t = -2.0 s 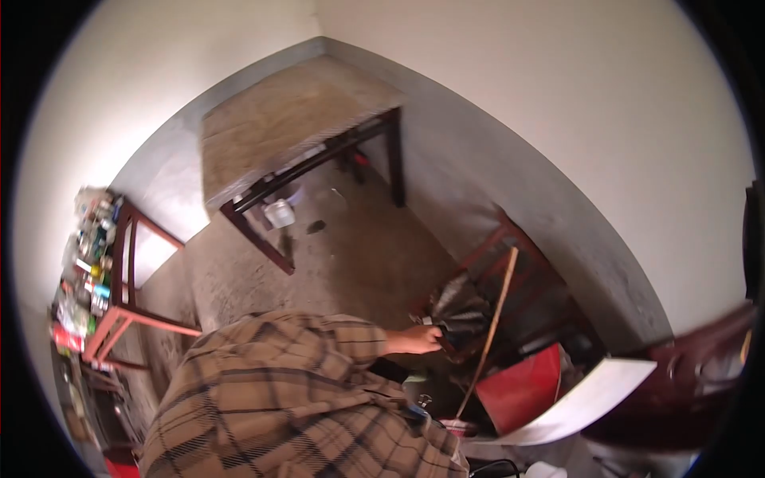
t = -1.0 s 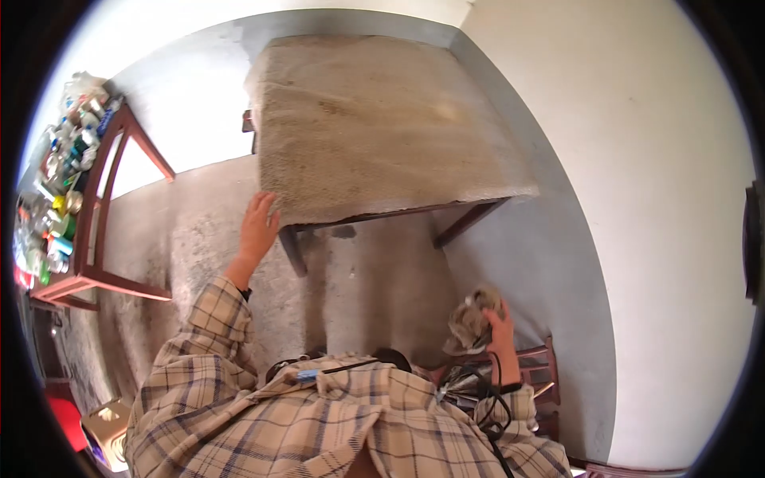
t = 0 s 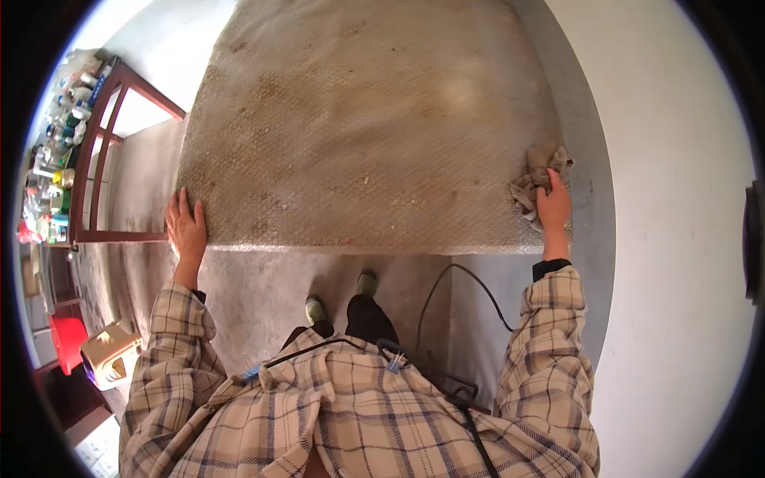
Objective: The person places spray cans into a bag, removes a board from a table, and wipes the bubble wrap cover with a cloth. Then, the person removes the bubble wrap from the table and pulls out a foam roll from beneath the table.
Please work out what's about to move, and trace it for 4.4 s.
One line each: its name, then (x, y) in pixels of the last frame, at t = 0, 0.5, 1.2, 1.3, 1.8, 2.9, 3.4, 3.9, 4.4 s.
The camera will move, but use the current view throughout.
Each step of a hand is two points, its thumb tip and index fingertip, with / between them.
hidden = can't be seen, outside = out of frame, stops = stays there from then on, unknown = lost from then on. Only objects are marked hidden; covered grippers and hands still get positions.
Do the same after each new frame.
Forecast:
gray-brown cleaning cloth: (538, 182) (479, 184) (333, 192) (251, 222) (454, 188) (494, 201) (419, 240) (457, 209) (556, 159)
left hand: (198, 201)/(182, 186) (196, 212)/(181, 193) (190, 212)/(181, 193) (166, 219)/(164, 203) (154, 321)/(158, 316) (150, 283)/(154, 276) (159, 246)/(158, 236) (185, 235)/(173, 217) (191, 243)/(176, 220)
right hand: (539, 183)/(547, 167) (460, 193)/(471, 162) (322, 221)/(336, 199) (258, 256)/(260, 231) (445, 166)/(450, 154) (481, 213)/(493, 194) (441, 235)/(445, 203) (450, 217)/(457, 201) (567, 150)/(561, 146)

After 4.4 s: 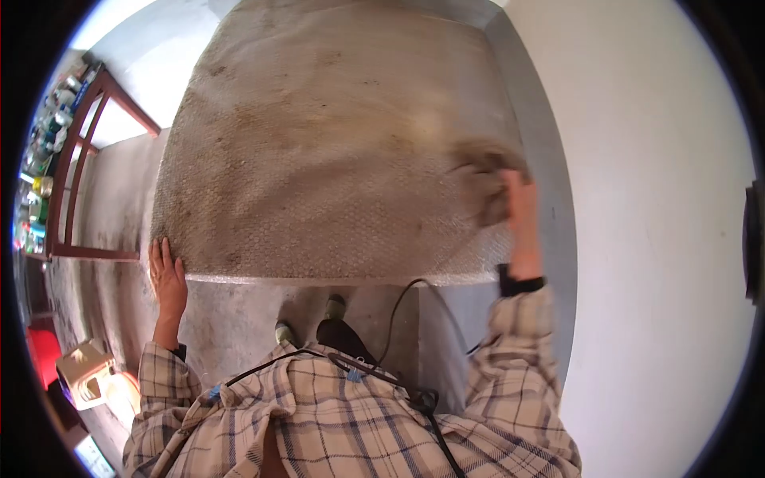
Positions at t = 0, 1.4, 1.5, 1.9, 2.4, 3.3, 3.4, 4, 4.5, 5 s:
gray-brown cleaning cloth: (490, 179) (215, 227) (190, 253) (290, 140) (159, 301) (165, 317) (158, 312) (118, 267) (90, 213) (107, 112)
left hand: (176, 257)/(163, 236) (227, 394)/(230, 394) (222, 385)/(224, 385) (215, 392)/(218, 390) (222, 390)/(225, 389) (205, 400)/(209, 397) (197, 396)/(201, 394) (113, 285)/(107, 273) (87, 213)/(95, 204) (103, 110)/(112, 105)
right hand: (498, 171)/(495, 167) (223, 252)/(216, 233) (201, 272)/(192, 255) (278, 126)/(283, 122) (169, 296)/(162, 289) (159, 307)/(151, 297) (150, 301)/(147, 292) (111, 255)/(114, 248) (92, 197)/(99, 192) (150, 148)/(160, 140)

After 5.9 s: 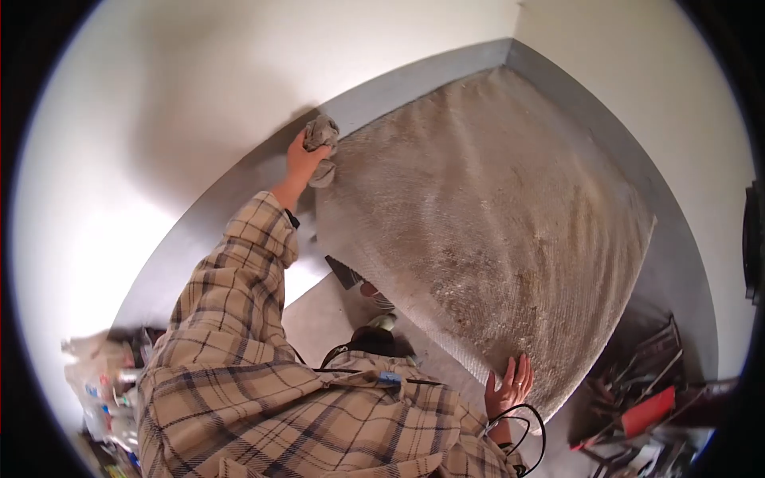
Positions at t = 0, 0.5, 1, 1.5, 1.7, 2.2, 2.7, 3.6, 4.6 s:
gray-brown cleaning cloth: (320, 148) (359, 156) (467, 282) (490, 314) (388, 174) (483, 357) (400, 124) (452, 105) (445, 105)
left hand: (328, 144)/(315, 127) (362, 158)/(361, 134) (465, 305)/(471, 290) (486, 315)/(504, 292) (398, 180)/(391, 156) (470, 357)/(490, 341) (414, 139)/(409, 123) (465, 120)/(463, 113) (460, 132)/(458, 125)
right hand: (495, 374)/(513, 355) (495, 371)/(517, 349) (491, 395)/(512, 383) (532, 407)/(555, 404) (502, 383)/(527, 374) (506, 392)/(514, 384) (478, 381)/(479, 378) (460, 371)/(459, 372) (449, 366)/(451, 365)

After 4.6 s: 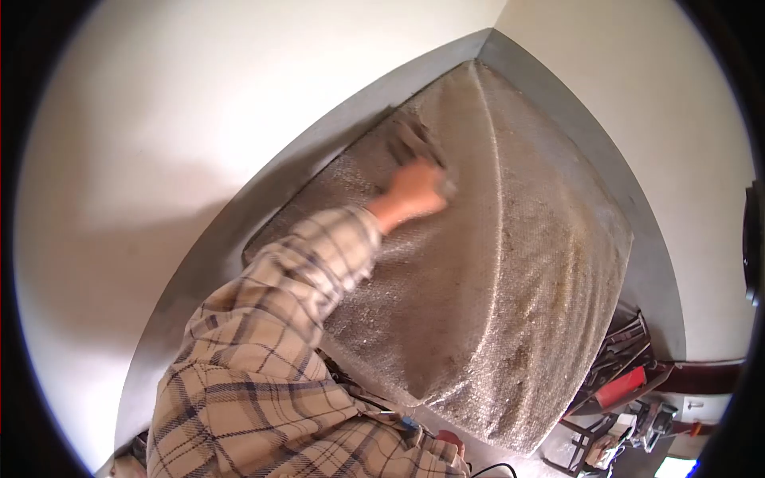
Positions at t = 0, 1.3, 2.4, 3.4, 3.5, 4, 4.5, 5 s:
gray-brown cleaning cloth: (418, 155) (246, 334) (299, 345) (296, 348) (298, 353) (299, 354) (273, 341) (267, 347)
dusty bubble wrap sheet: (466, 257) (462, 265) (457, 276) (463, 263) (463, 264) (461, 262) (460, 258) (467, 257)
left hand: (441, 198)/(437, 185) (239, 321)/(244, 293) (301, 310)/(313, 303) (297, 313)/(310, 305) (296, 323)/(307, 308) (295, 313)/(310, 308) (270, 294)/(273, 288) (249, 299)/(263, 294)
right hand: (441, 433)/(440, 427) (457, 413)/(446, 410) (493, 427)/(484, 419) (510, 421)/(502, 411) (510, 421)/(501, 412) (504, 429)/(494, 423) (495, 436)/(484, 433) (505, 448)/(487, 431)

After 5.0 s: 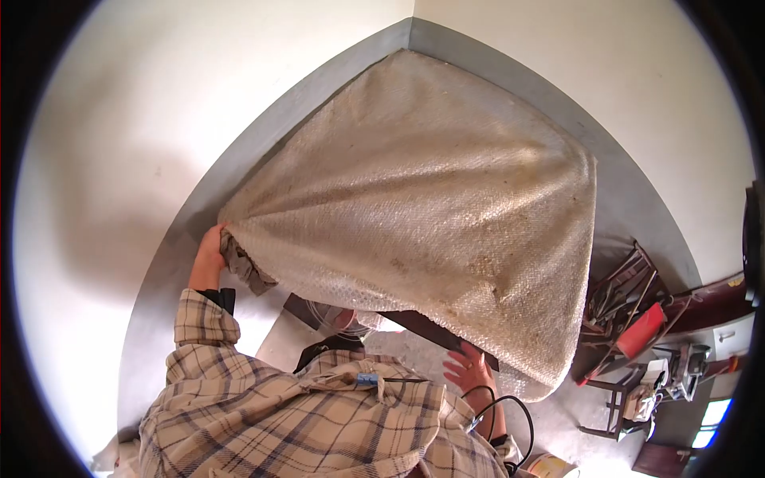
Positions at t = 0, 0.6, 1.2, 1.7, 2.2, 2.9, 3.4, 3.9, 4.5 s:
gray-brown cleaning cloth: (244, 263) (251, 268) (245, 255) (263, 195) (448, 27) (477, 281) (476, 307) (632, 324) (668, 416)
dusty bubble wrap sheet: (430, 209) (391, 206) (391, 202) (457, 201) (554, 230) (492, 166) (521, 183) (644, 416) (625, 472)
left hand: (230, 218)/(241, 218) (238, 215)/(252, 231) (223, 212)/(234, 214) (248, 83)/(262, 103) outside (540, 313)/(544, 303) (531, 292)/(530, 274) (679, 294)/(666, 279) (700, 401)/(697, 402)
right hand: (483, 351)/(463, 342) (574, 257)/(566, 236) (533, 333)/(519, 313) (564, 363)/(560, 346) (534, 345)/(525, 341) (516, 149)/(531, 128) (580, 177)/(586, 178) (651, 462)/(658, 452) outside

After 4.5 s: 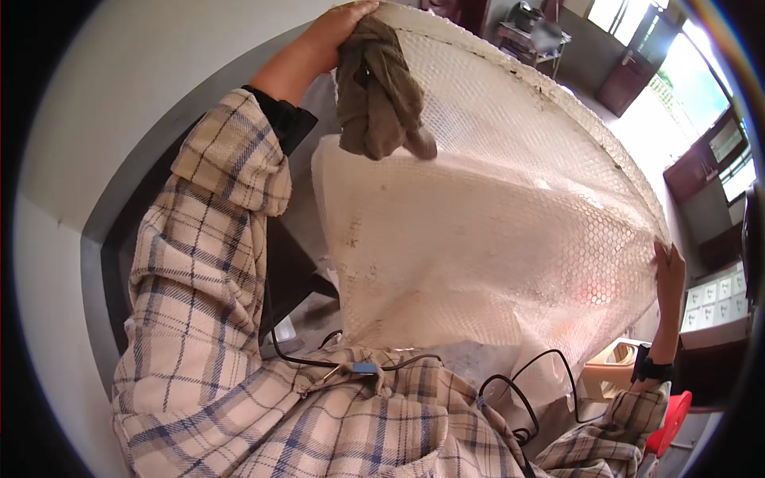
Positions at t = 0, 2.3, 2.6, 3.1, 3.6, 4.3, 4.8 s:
gray-brown cleaning cloth: (378, 91) (315, 226) (311, 179) (329, 200) (433, 217) (309, 200) (308, 175)
dusty bubble wrap sheet: (484, 209) (487, 217) (490, 205) (495, 214) (450, 200) (429, 112) (445, 67)
left hand: (366, 0)/(379, 9) (307, 162)/(314, 155) (292, 153)/(303, 147) (295, 157)/(305, 155) (447, 207)/(456, 209) (296, 180)/(298, 174) (275, 157)/(281, 160)
right hand: (654, 242)/(655, 254) (604, 236)/(602, 230) (630, 221)/(626, 214) (603, 219)/(603, 218) (469, 246)/(480, 197) (476, 45)/(472, 48) outside

